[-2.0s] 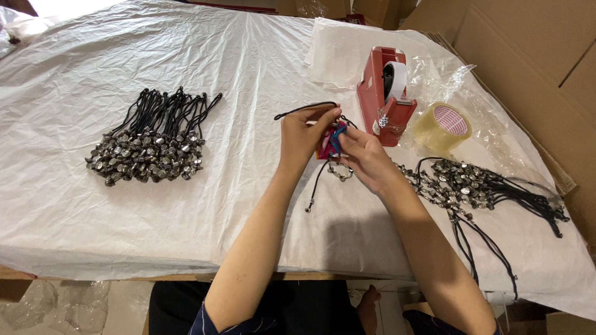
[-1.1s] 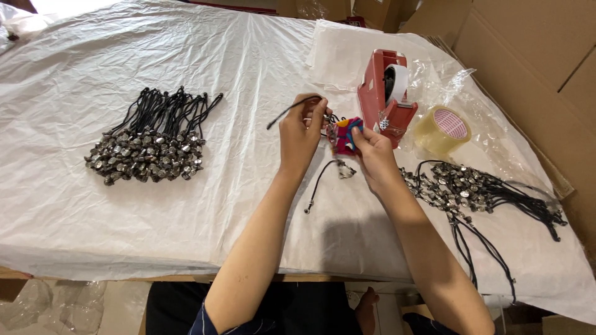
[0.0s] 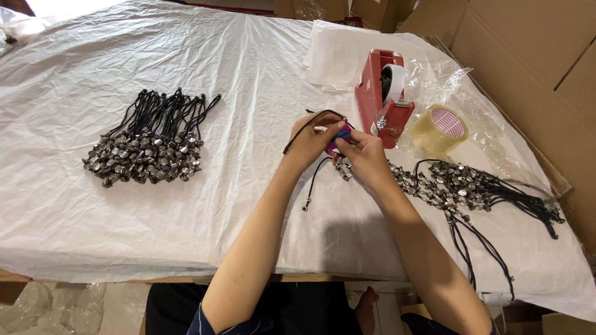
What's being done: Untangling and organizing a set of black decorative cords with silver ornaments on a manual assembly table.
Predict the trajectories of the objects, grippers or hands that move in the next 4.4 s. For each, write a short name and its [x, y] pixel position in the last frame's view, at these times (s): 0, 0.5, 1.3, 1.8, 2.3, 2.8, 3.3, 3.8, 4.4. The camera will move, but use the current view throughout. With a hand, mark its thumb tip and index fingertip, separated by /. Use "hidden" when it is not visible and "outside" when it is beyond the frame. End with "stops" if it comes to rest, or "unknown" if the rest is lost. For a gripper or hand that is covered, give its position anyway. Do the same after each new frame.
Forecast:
multicolored polishing cloth: [340, 139] [337, 136] [334, 137] [336, 144] [333, 146] [334, 150] [333, 157] [342, 153] [332, 153]
black cord with silver beads: [337, 141] [329, 132] [322, 135] [323, 141] [323, 139] [331, 143] [331, 140] [338, 140] [325, 138]
left hand: [351, 125]/[348, 120] [325, 106]/[320, 95] [327, 105]/[322, 96] [330, 104]/[324, 96] [330, 104]/[323, 96] [341, 119]/[338, 110] [340, 122]/[335, 115] [344, 124]/[342, 123] [332, 108]/[329, 109]
right hand: [333, 138]/[332, 131] [340, 129]/[333, 132] [359, 124]/[333, 129] [334, 153]/[331, 127] [347, 130]/[331, 122] [347, 117]/[332, 126] [331, 136]/[327, 143] [341, 135]/[336, 136] [326, 139]/[323, 144]

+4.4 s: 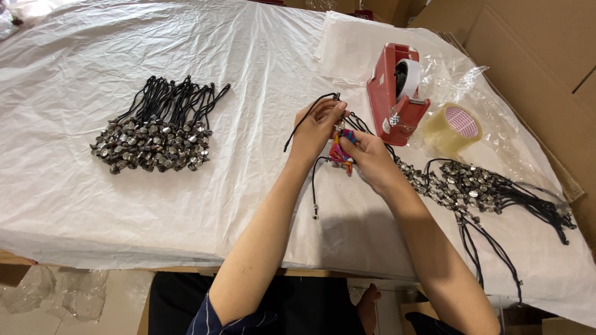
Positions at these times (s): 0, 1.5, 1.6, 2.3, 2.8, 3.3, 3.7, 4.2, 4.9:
multicolored polishing cloth: [343, 148] [341, 140] [343, 136] [353, 134] [347, 138] [343, 147] [360, 144] [349, 140] [360, 136]
black cord with silver beads: [337, 132] [338, 127] [337, 126] [330, 129] [343, 135] [341, 128] [352, 127] [347, 132] [358, 126]
left hand: [346, 102]/[343, 102] [335, 96]/[323, 84] [334, 93]/[326, 84] [337, 91]/[331, 81] [342, 99]/[335, 88] [345, 103]/[337, 94] [345, 102]/[338, 93] [355, 113]/[351, 109] [352, 104]/[363, 132]
right hand: [338, 134]/[334, 138] [347, 129]/[339, 129] [353, 127]/[344, 128] [357, 130]/[356, 119] [348, 152]/[347, 120] [346, 136]/[341, 123] [357, 124]/[353, 134] [349, 134]/[349, 122] [364, 126]/[361, 115]

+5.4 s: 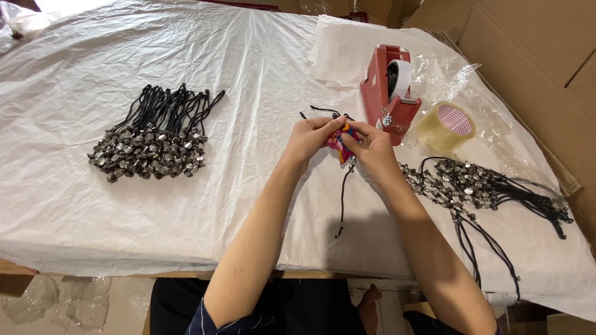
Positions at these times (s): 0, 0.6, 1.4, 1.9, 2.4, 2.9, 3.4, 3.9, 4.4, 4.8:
multicolored polishing cloth: [343, 140] [345, 137] [339, 141] [338, 145] [341, 141] [338, 151] [357, 141] [342, 141] [346, 140] [331, 145]
black cord with silver beads: [344, 130] [342, 124] [333, 127] [337, 126] [335, 123] [338, 124] [348, 113] [336, 110] [335, 110] [324, 108]
left hand: [350, 119]/[348, 123] [350, 113]/[344, 108] [341, 108]/[333, 100] [344, 111]/[334, 103] [336, 105]/[326, 99] [348, 118]/[336, 111] [353, 123]/[343, 94] [335, 109]/[314, 76] [335, 105]/[312, 74] [320, 97]/[291, 70]
right hand: [342, 134]/[343, 120] [349, 124]/[344, 118] [351, 125]/[339, 121] [330, 144]/[331, 138] [354, 117]/[341, 134] [340, 134]/[331, 136] [362, 118]/[354, 142] [342, 132]/[337, 130] [346, 129]/[342, 139] [327, 143]/[326, 139]

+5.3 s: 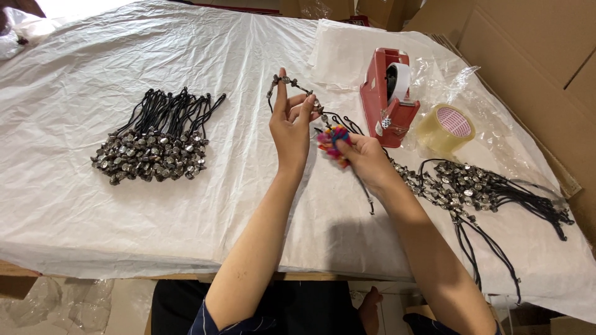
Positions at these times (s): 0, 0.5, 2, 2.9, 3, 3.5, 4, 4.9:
multicolored polishing cloth: [334, 144] [341, 140] [327, 160] [360, 138] [361, 135] [378, 125] [365, 134] [364, 125]
black cord with silver beads: [319, 109] [301, 103] [316, 102] [265, 90] [309, 99] [325, 116] [331, 131] [324, 124]
left hand: [311, 95]/[278, 77] [285, 90]/[248, 80] [335, 102]/[303, 73] [293, 98]/[275, 79] [328, 112]/[326, 105] [339, 121]/[336, 120] [347, 131]/[348, 132] [347, 122]/[345, 117]
right hand: [333, 138]/[329, 145] [344, 133]/[338, 138] [327, 148]/[321, 144] [351, 133]/[349, 128] [352, 130]/[349, 123] [387, 112]/[381, 101] [358, 125]/[360, 118] [370, 113]/[364, 106]

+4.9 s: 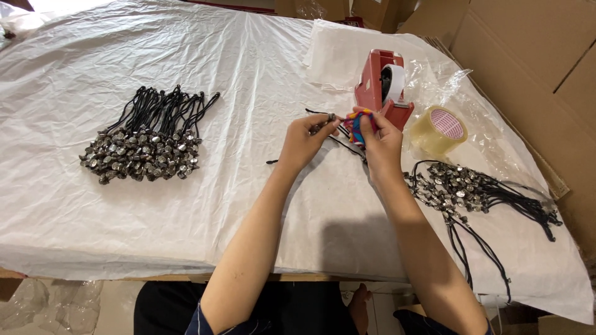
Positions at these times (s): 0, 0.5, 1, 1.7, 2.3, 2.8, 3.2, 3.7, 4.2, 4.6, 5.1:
multicolored polishing cloth: [359, 126] [347, 142] [379, 132] [390, 135] [390, 136] [412, 131] [411, 131] [420, 130] [434, 129] [436, 128] [354, 129]
black cord with silver beads: [319, 125] [306, 111] [320, 119] [309, 141] [307, 141] [315, 146] [316, 146] [329, 156] [329, 139] [319, 128] [314, 138]
left hand: [343, 123]/[341, 118] [324, 106]/[323, 102] [338, 117]/[335, 111] [371, 132]/[373, 121] [367, 140]/[369, 134] [360, 159]/[365, 154] [363, 158]/[367, 151] [352, 170]/[359, 159] [349, 139]/[350, 129] [334, 128]/[334, 126] [342, 136]/[345, 131]
right hand: [365, 114]/[359, 107] [332, 141]/[341, 113] [370, 111]/[369, 110] [373, 116]/[373, 112] [378, 114]/[375, 115] [413, 107]/[406, 109] [413, 106]/[406, 109] [421, 106]/[415, 106] [433, 108]/[427, 107] [439, 113]/[441, 106] [359, 130]/[347, 118]

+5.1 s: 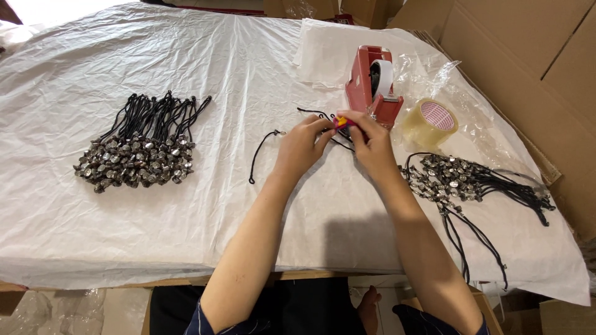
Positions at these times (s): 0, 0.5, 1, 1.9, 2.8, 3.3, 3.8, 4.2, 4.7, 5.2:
multicolored polishing cloth: [344, 125] [343, 139] [357, 130] [374, 118] [388, 113] [421, 111] [396, 147] stops
black cord with silver beads: [305, 136] [302, 137] [289, 116] [302, 124] [304, 127] [286, 114] [307, 126] [313, 136] [380, 147] [386, 149]
left hand: [333, 133]/[336, 128] [334, 132]/[336, 130] [298, 104]/[297, 104] [330, 119]/[334, 111] [329, 118]/[331, 111] [301, 96]/[299, 91] [336, 116]/[334, 109] [322, 140]/[320, 126] [309, 148]/[314, 140] [304, 101]/[308, 85]
right hand: [350, 126]/[337, 115] [339, 137]/[333, 121] [355, 127]/[353, 118] [385, 108]/[371, 110] [395, 108]/[390, 99] [422, 113]/[438, 92] [357, 120]/[352, 110] [408, 100]/[399, 104] [477, 107]/[474, 100] [464, 105]/[456, 90]

